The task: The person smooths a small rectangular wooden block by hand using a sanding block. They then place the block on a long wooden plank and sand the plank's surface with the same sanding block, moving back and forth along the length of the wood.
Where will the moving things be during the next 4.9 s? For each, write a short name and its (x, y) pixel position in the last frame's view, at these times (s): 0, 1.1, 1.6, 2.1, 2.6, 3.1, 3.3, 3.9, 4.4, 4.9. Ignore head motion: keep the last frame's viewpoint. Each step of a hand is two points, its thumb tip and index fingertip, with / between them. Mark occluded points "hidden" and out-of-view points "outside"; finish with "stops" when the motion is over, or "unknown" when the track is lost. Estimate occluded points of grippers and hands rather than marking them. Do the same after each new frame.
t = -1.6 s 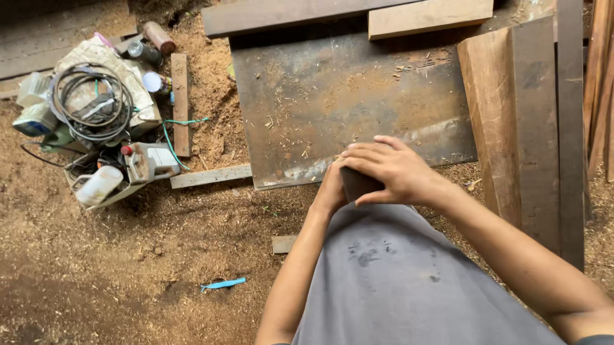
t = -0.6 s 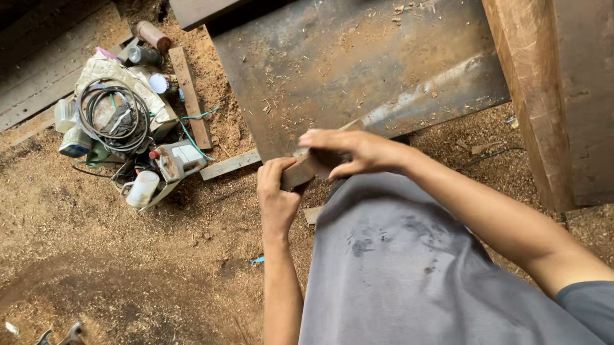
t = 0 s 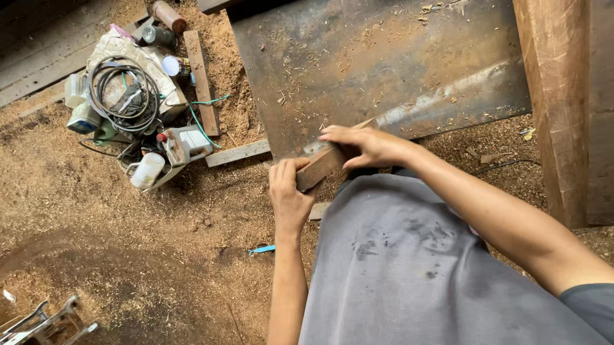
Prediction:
dark square sanding pad: (345, 151) (382, 141) (378, 152) (371, 169) (362, 144) (352, 151) (347, 153) (357, 153) (340, 162) (335, 157)
short dark wooden block: (326, 161) (327, 157) (366, 130) (356, 153) (347, 150) (343, 152) (344, 152) (345, 150) hidden hidden
left hand: (320, 179)/(306, 163) (311, 179)/(291, 163) (373, 132)/(370, 110) (370, 149)/(367, 130) (372, 149)/(359, 127) (371, 150)/(361, 128) (371, 148)/(361, 127) (366, 149)/(358, 134) (360, 154)/(358, 140) (357, 150)/(357, 134)
right hand: (342, 172)/(317, 135) (390, 151)/(372, 126) (373, 127)/(366, 115) (370, 190)/(349, 146) (356, 174)/(356, 114) (347, 179)/(332, 124) (342, 178)/(330, 126) (353, 179)/(341, 128) (338, 187)/(323, 142) (335, 186)/(314, 138)

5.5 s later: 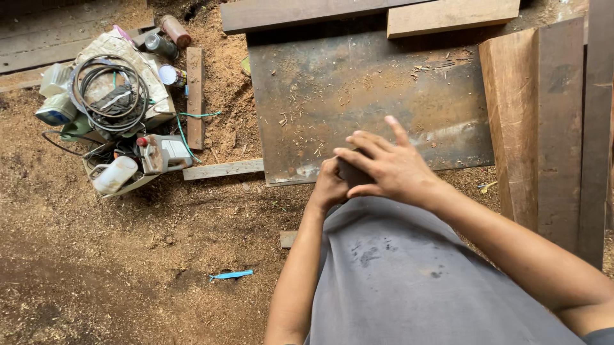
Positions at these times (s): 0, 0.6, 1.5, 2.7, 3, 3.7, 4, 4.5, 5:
dark square sanding pad: (353, 172) (371, 158) (380, 156) (376, 155) (376, 146) (376, 149) (382, 153) (374, 149) (369, 152)
short dark wooden block: (341, 171) (349, 165) (360, 160) (357, 152) (360, 147) (357, 154) (356, 161) (352, 157) (350, 159)
left hand: (366, 178)/(362, 153) (371, 178)/(358, 153) (365, 163)/(362, 144) (368, 157)/(361, 138) (369, 153)/(357, 136) (386, 162)/(362, 134) (381, 164)/(370, 140) (375, 161)/(365, 142) (375, 164)/(366, 148)
right hand: (350, 196)/(338, 147) (362, 185)/(361, 133) (373, 179)/(363, 131) (367, 183)/(372, 132) (356, 161)/(371, 118) (366, 177)/(369, 121) (373, 184)/(381, 114) (365, 180)/(357, 114) (357, 175)/(365, 136)

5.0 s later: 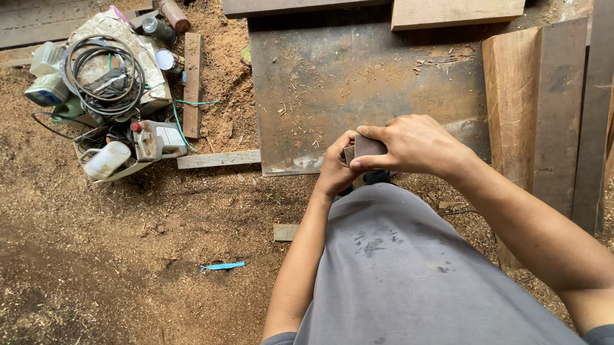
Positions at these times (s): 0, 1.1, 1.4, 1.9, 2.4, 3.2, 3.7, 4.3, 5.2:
dark square sanding pad: (368, 148) (366, 139) (365, 136) hidden hidden hidden (354, 173) (333, 169) (317, 186)
short dark wooden block: (349, 154) hidden hidden (378, 136) (374, 141) (386, 151) (345, 167) (324, 175) (332, 159)
left hand: (374, 160)/(365, 143) (376, 151)/(373, 141) (378, 145)/(372, 134) (381, 131)/(373, 110) (389, 143)/(383, 118) (394, 162)/(391, 132) (339, 170)/(341, 153) (327, 173)/(320, 159) (326, 181)/(310, 167)
right hand: (356, 171)/(366, 131) (348, 155)/(352, 114) (348, 151)/(353, 119) (360, 141)/(370, 121) (381, 119)/(389, 124) (396, 113)/(380, 110) (344, 130)/(344, 142) (314, 138)/(319, 144) (297, 162)/(297, 156)

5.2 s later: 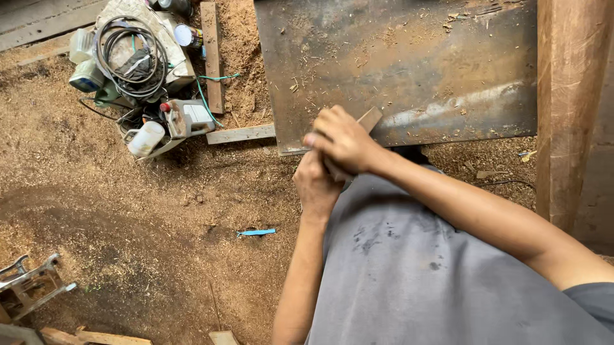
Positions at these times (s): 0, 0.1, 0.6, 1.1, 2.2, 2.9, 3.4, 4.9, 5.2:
dark square sanding pad: (338, 170) (345, 156) (331, 181) (392, 128) stops
short dark wooden block: (353, 139) (344, 153) (350, 139) (366, 144) (369, 148) (468, 159) (521, 153) hidden hidden
left hand: (347, 163)/(330, 150) (347, 164)/(329, 152) (332, 164)/(322, 156) (368, 160)/(357, 132) (364, 162)/(365, 134) (511, 167)/(577, 159) (566, 156)/outside (350, 11)/outside (345, 13)/outside
right hand: (317, 145)/(317, 138) (319, 130)/(313, 122) (313, 157)/(316, 151) (382, 109)/(397, 113) (374, 158)/(353, 133) (499, 192)/(566, 176) (553, 178)/outside (369, 9)/outside (374, 5)/outside

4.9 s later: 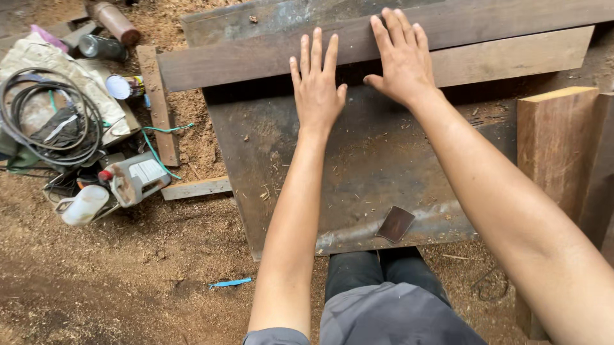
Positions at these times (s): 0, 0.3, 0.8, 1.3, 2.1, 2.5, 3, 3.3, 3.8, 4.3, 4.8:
dark square sanding pad: (395, 224) (395, 224) (395, 224) (395, 224) (395, 224) hidden hidden hidden (387, 294) (432, 282) (421, 281)
long dark wooden plank: (398, 34) (391, 39) (419, 40) (514, 271) (475, 284) (404, 267) (386, 259) (374, 255) (410, 306) (461, 303) (493, 300)
left hand: (345, 87)/(333, 35) (337, 79)/(331, 22) (346, 82)/(336, 29) (377, 260)/(384, 228) (369, 291)/(372, 265) (336, 260)/(344, 244) (330, 257)/(335, 240) (334, 253)/(342, 236) (360, 295)/(367, 280) (416, 280)/(429, 271) (412, 268)/(411, 259)
right hand: (367, 79)/(375, 17) (373, 72)/(371, 19) (396, 70)/(382, 24) (413, 275)/(404, 231) (416, 285)/(397, 271) (378, 265)/(369, 250) (375, 243)/(400, 235) (379, 245)/(391, 235) (383, 314)/(385, 308) (433, 305)/(446, 296) (423, 303)/(428, 276)

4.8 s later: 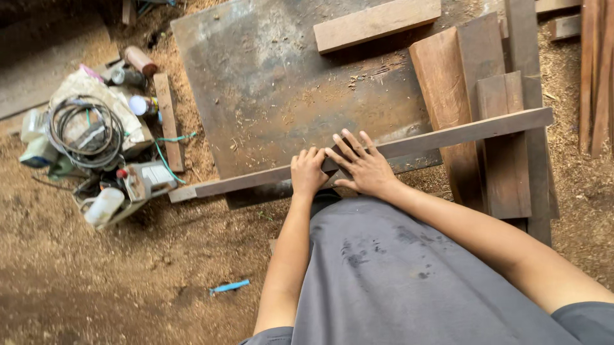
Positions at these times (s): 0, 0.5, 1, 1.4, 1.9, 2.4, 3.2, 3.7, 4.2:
dark square sanding pad: (333, 168) (337, 171) (323, 171) (312, 170) (298, 170) (289, 167) (317, 166) (363, 163) (386, 148)
long dark wooden plank: (374, 153) (374, 148) (346, 160) (328, 161) (340, 169) (339, 168) (335, 167) (350, 164) (367, 162)
left hand: (329, 164)/(324, 151) (329, 169)/(321, 140) (283, 194)/(257, 164) (267, 192)/(254, 166) (280, 190)/(278, 174) (279, 189)/(278, 172) (308, 190)/(311, 163) (347, 171)/(349, 156) (350, 178)/(348, 151)
right hand: (335, 184)/(328, 147) (336, 177)/(329, 138) (304, 180)/(297, 150) (275, 183)/(271, 160) (294, 182)/(294, 167) (288, 177)/(290, 170) (314, 174)/(318, 166) (357, 171)/(361, 160) (376, 159)/(377, 154)

